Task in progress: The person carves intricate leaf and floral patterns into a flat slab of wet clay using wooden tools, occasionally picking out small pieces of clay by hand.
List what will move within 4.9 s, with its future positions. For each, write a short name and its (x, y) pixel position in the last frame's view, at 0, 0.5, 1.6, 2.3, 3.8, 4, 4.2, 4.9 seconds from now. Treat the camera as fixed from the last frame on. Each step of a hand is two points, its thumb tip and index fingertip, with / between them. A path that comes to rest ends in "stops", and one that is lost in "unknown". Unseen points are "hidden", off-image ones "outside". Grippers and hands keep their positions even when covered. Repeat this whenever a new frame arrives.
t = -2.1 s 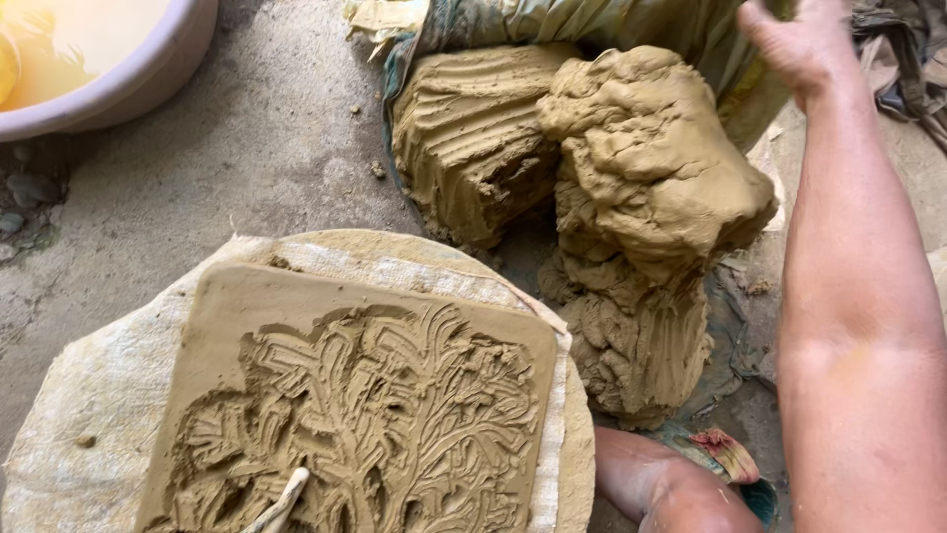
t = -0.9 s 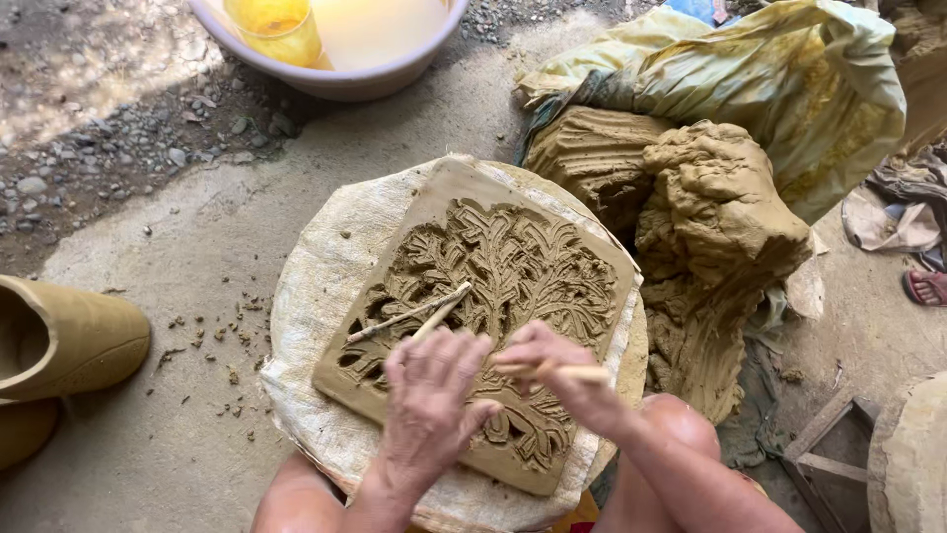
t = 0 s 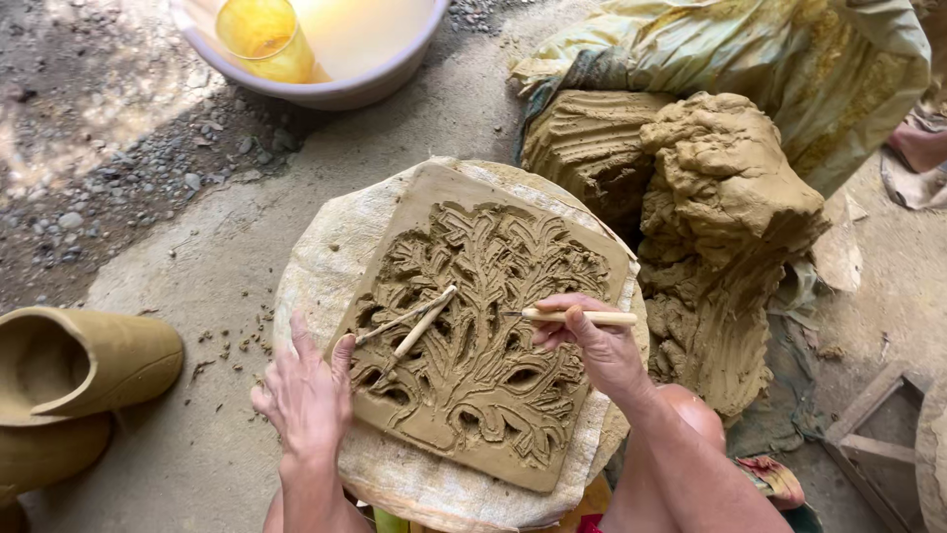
wooden carving tool with metal tip: (580, 317) (580, 315) (608, 325) (610, 405) (553, 465) (554, 451) (544, 449) (526, 446)
round turntable covered with white sack cloth: (459, 341) (453, 339) (422, 324) (457, 343) (445, 320) stops
square carved clay slab: (476, 326) (480, 324) (452, 306) (472, 322) (473, 317) (478, 321) stops
left hand: (348, 334)/(287, 305) (374, 345)/(327, 309) (329, 339)/(274, 315) (424, 469)/(385, 453) (351, 430)/(303, 373) (351, 430)/(302, 366) stops
right hand: (573, 318)/(545, 308) (553, 323)/(546, 318) (575, 329)/(569, 319) (580, 413)/(573, 398) (519, 457)/(520, 452) (520, 451)/(519, 443) (511, 445)/(514, 438) (490, 440)/(502, 443)

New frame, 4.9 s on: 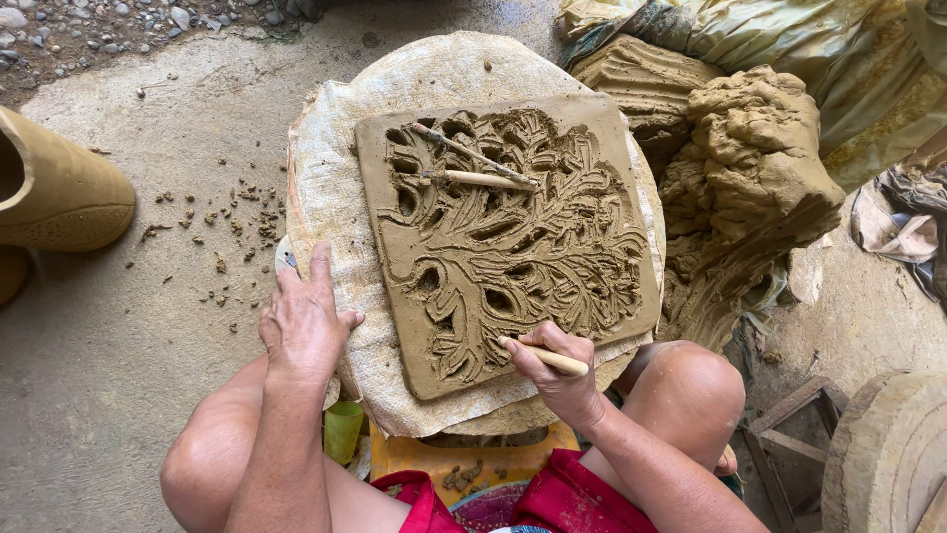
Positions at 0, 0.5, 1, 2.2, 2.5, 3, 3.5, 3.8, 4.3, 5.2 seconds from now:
wooden carving tool with metal tip: (545, 355) (537, 357) (536, 358) (538, 355) (540, 353) (549, 351) (566, 337) (569, 341) (556, 357) (533, 354)
left hand: (359, 318)/(319, 242) (361, 318)/(318, 243) (362, 316)/(318, 242) (362, 315)/(318, 240) (363, 315)/(319, 239) (366, 314)/(323, 239) (500, 342)/(483, 305) (492, 336)/(493, 320) (334, 286)/(327, 282) (363, 291)/(341, 270)
right hand: (509, 345)/(519, 351) (505, 344)/(521, 352) (505, 347)/(527, 353) (514, 353)/(526, 349) (516, 353)/(529, 349) (524, 348)/(537, 350) (546, 339)/(542, 327) (552, 345)/(544, 328) (523, 345)/(533, 346) (505, 339)/(518, 346)

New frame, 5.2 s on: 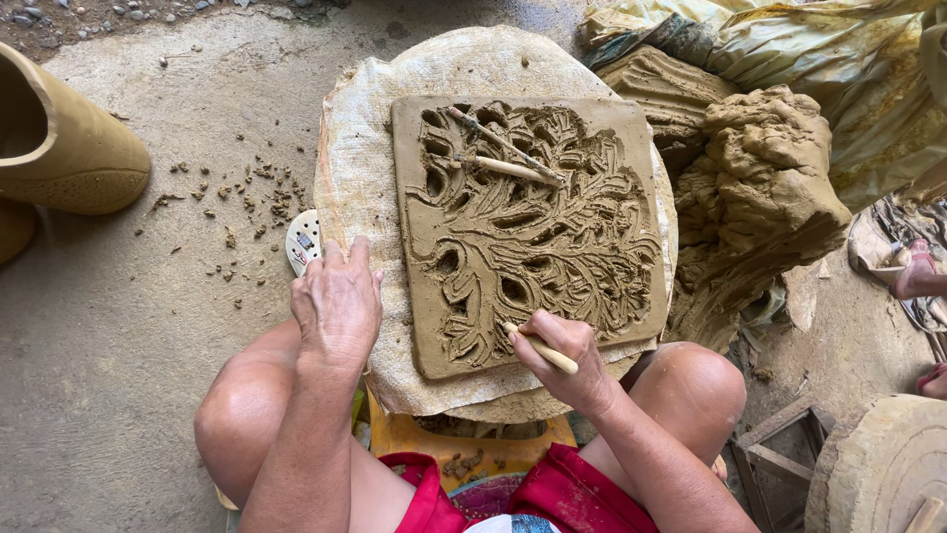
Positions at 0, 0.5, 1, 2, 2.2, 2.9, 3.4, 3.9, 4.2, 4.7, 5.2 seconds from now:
wooden carving tool with metal tip: (542, 348) (538, 345) (540, 349) (568, 370) (549, 361) (533, 351) (534, 356) (537, 350) (529, 343) stops
left hand: (375, 277)/(354, 255) (361, 271)/(366, 218) (358, 268)/(369, 214) (396, 256)/(384, 262) (343, 266)/(334, 253) (369, 272)/(351, 240) (367, 271)/(357, 245) (369, 274)/(366, 233) (363, 285)/(368, 237) (368, 289)/(372, 234) (359, 289)/(376, 233)
right hand: (515, 332)/(527, 339) (510, 334)/(526, 338) (518, 338)/(533, 347) (541, 347)/(543, 350) (518, 344)/(525, 349) (505, 335)/(518, 343) (508, 340)/(526, 347) (513, 339)/(532, 346) (513, 340)/(530, 337) (516, 341)/(533, 333) (520, 339)/(537, 333)

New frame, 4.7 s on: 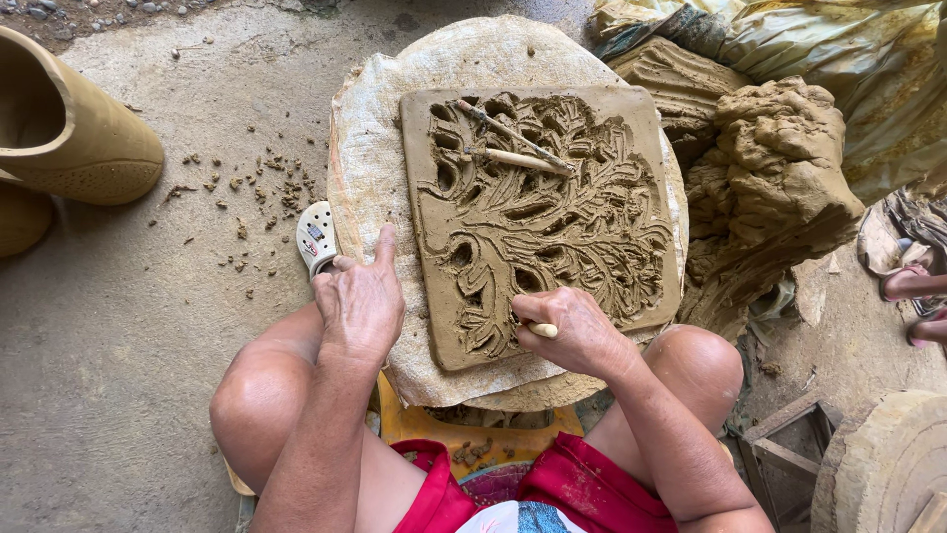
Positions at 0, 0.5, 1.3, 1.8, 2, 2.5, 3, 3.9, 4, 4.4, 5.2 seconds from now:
wooden carving tool with metal tip: (540, 329) (543, 327) (595, 340) (661, 355) (581, 345) (566, 339) (555, 337) (540, 323) (541, 323) (597, 323) (574, 369)
left hand: (377, 277)/(381, 222) (368, 277)/(385, 222) (554, 325)/(547, 296) (468, 269)/(469, 265) (371, 251)/(369, 241) (378, 285)/(369, 273) (379, 292)/(378, 274) (373, 287)/(384, 249) (373, 289)/(384, 247) (424, 257)/(417, 228) (397, 253)/(398, 232)
right hand: (525, 330)/(542, 321) (529, 328)/(546, 322) (565, 333)/(561, 317) (615, 342)/(610, 334) (551, 334)/(563, 336) (538, 325)/(551, 329) (527, 324)/(546, 332) (522, 314)/(540, 322) (522, 317)/(541, 323) (558, 309)/(561, 319) (552, 345)/(550, 346)

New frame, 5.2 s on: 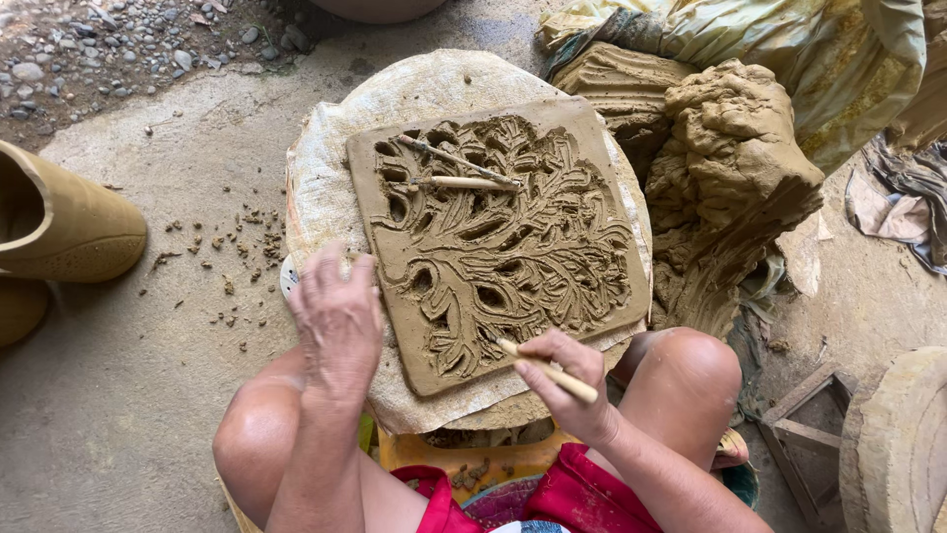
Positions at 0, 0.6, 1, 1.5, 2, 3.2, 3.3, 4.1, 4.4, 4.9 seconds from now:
wooden carving tool with metal tip: (549, 372) (531, 347) (521, 348) (554, 350) (572, 434) (555, 380) (556, 379) (555, 374) (555, 371) (548, 364)
square carved clay slab: (497, 243) (495, 241) (492, 239) (497, 238) (500, 245) (494, 229) (493, 227) (488, 224) stops
left hand: (368, 283)/(365, 263) (398, 312)/(365, 287) (400, 310)/(365, 291) (387, 310)/(352, 307) (524, 409)/(523, 396) (405, 347)/(375, 313) (408, 348)/(378, 312) (395, 341)/(362, 319) (402, 349)/(370, 313) (409, 353)/(373, 326)
right hand: (525, 351)/(524, 353) (500, 337)/(502, 341) (495, 338)/(501, 342) (525, 342)/(525, 345) (539, 434)/(541, 417) (532, 361)/(539, 360) (531, 360)/(538, 359) (540, 356)/(542, 350) (539, 354)/(539, 351) (531, 346)/(529, 346)

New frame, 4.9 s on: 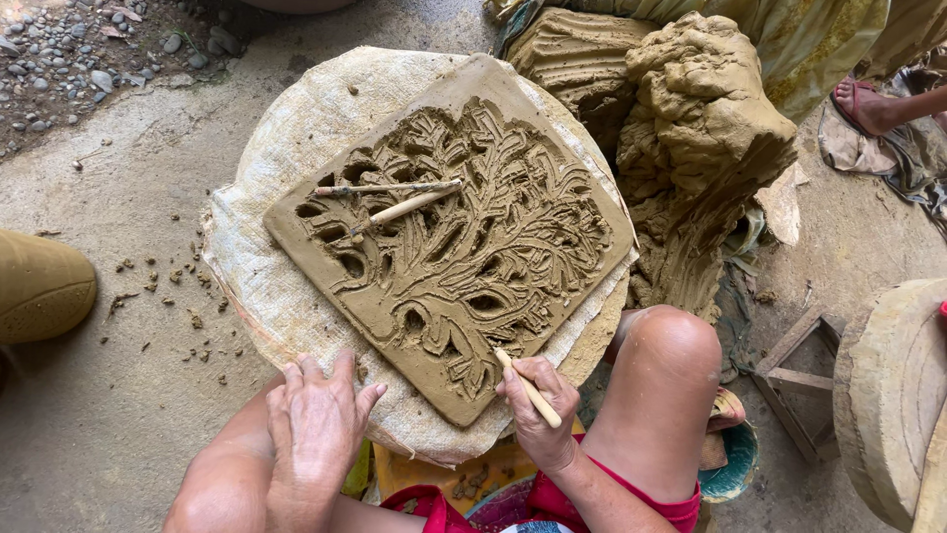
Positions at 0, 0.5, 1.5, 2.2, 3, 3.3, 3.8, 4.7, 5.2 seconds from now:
wooden carving tool with metal tip: (528, 388) (549, 422) (541, 373) (534, 370) (535, 374) (534, 374) (536, 374) (570, 386) (613, 341)
round turntable covered with white sack cloth: (420, 252) (429, 256) (429, 256) (425, 254) (429, 256) (430, 255) (433, 253) (436, 275) (436, 275)
square carved clay slab: (450, 238) (456, 242) (456, 242) (456, 244) (459, 250) (460, 250) (463, 252) (465, 272) (465, 272)
left hand: (382, 389)/(341, 362) (362, 364)/(346, 374) (360, 381)/(336, 368) (347, 380)/(329, 356) (341, 375)/(322, 347) (331, 368)/(317, 344) (310, 361)/(308, 341) (479, 408)/(467, 406) (494, 498)/(470, 489)
right hand: (509, 370)/(508, 370) (522, 403)/(521, 402) (519, 371)/(524, 366) (509, 370)/(522, 374) (512, 376)/(520, 372) (512, 378)/(519, 373) (514, 376)/(519, 373) (570, 382)/(561, 377) (603, 342)/(604, 331)

